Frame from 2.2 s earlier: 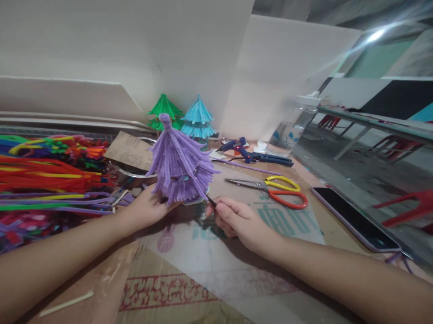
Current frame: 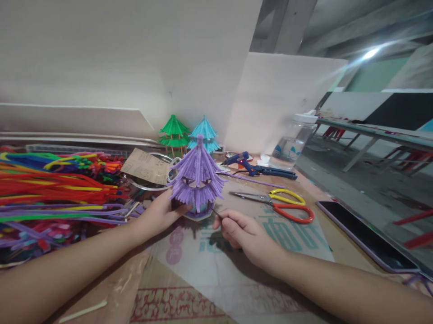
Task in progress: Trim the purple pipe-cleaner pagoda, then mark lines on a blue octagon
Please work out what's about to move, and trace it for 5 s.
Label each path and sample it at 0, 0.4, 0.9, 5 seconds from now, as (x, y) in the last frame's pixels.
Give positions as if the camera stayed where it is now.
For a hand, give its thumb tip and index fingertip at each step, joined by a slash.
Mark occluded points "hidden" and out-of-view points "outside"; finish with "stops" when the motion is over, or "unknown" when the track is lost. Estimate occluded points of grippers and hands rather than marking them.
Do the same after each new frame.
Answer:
small thread snips: (219, 217) (218, 215) (220, 211) (274, 245)
left hand: (191, 203)/(192, 186) (190, 202)/(191, 183) (188, 203)/(188, 191) (179, 200)/(186, 200)
right hand: (218, 216)/(215, 230) (216, 215)/(215, 227) (220, 212)/(217, 224) (244, 237)/(229, 245)

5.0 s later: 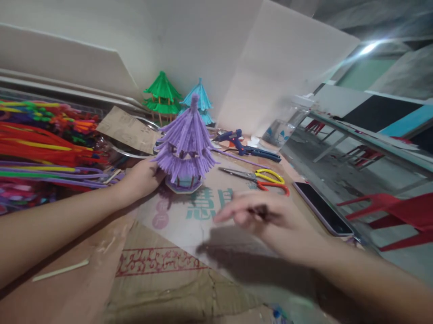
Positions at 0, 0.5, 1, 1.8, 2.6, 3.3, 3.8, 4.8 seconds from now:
purple pipe-cleaner pagoda: (187, 148) (190, 151) (191, 152) (190, 152) (188, 154) (187, 153) (174, 153) (181, 152)
small thread snips: (258, 212) (226, 177) (214, 178) (216, 178) (221, 177) (202, 202) (209, 185) (211, 182)
left hand: (165, 171)/(172, 172) (165, 171)/(172, 175) (164, 172)/(177, 168) (165, 172)/(176, 171) (169, 180)/(180, 170) (180, 182)/(180, 176) (173, 185)/(174, 183) (174, 185)/(178, 181)
right hand: (231, 205)/(215, 212) (218, 181)/(206, 182) (198, 182)/(199, 186) (212, 182)/(201, 184) (212, 183)/(214, 190) (206, 200)/(199, 214) (212, 179)/(202, 197) (215, 177)/(212, 195)

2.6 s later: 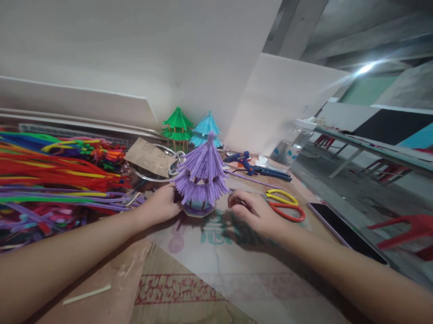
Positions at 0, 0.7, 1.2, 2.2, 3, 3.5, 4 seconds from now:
purple pipe-cleaner pagoda: (202, 176) (202, 176) (190, 175) (196, 174) (194, 173) (187, 165) (188, 165)
small thread snips: (235, 199) (218, 224) (224, 207) (226, 204) (222, 208) (222, 217) (222, 217)
smartphone in a lilac case: (344, 231) (344, 231) (344, 231) (344, 231) (344, 231) (344, 231) (342, 220)
left hand: (185, 201)/(195, 191) (196, 203)/(195, 197) (189, 206)/(189, 203) (190, 206)/(193, 202) (192, 204)/(193, 197) (193, 191)/(188, 185) (191, 191)/(189, 184)
right hand: (227, 205)/(229, 212) (224, 223)/(215, 237) (228, 203)/(218, 220) (231, 201)/(228, 217) (224, 202)/(217, 216) (273, 209)/(267, 192) (328, 219)/(335, 207)

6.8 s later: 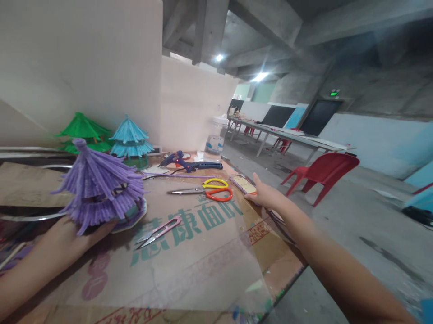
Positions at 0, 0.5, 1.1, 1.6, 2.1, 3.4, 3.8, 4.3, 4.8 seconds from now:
purple pipe-cleaner pagoda: (101, 187) (101, 189) (111, 194) (110, 192) (108, 190) (113, 191) (111, 191) (113, 192) (115, 192)
small thread snips: (160, 232) (148, 240) (144, 224) (155, 205) (152, 211) (155, 212) (149, 224) (148, 219) (147, 219)
smartphone in a lilac case: (246, 187) (249, 198) stops
left hand: (118, 217)/(113, 207) (114, 216)/(112, 213) (107, 223)/(108, 217) (108, 224)/(111, 211) (112, 221)/(110, 223) (113, 225)/(112, 222) (114, 227)/(114, 220) (121, 227)/(121, 221) (122, 226)/(123, 224)
right hand: (245, 194)/(250, 174) (163, 242)/(151, 233) (146, 226)/(132, 232) (152, 204)/(148, 220) (147, 209)/(147, 227) (146, 215)/(148, 231) (145, 220)/(141, 241) (141, 217)/(144, 237) (139, 219)/(145, 236)

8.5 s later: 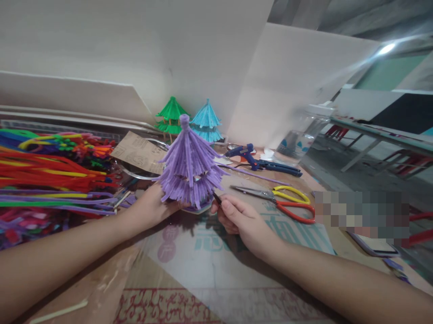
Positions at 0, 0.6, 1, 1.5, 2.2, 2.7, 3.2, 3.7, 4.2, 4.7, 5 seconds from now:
left hand: (190, 199)/(190, 190) (191, 199)/(189, 192) (190, 198)/(187, 188) (188, 199)/(188, 194) (189, 200)/(190, 193) (189, 199)/(188, 193) (189, 199)/(184, 196) (189, 200)/(185, 196) (189, 198)/(187, 191) stops

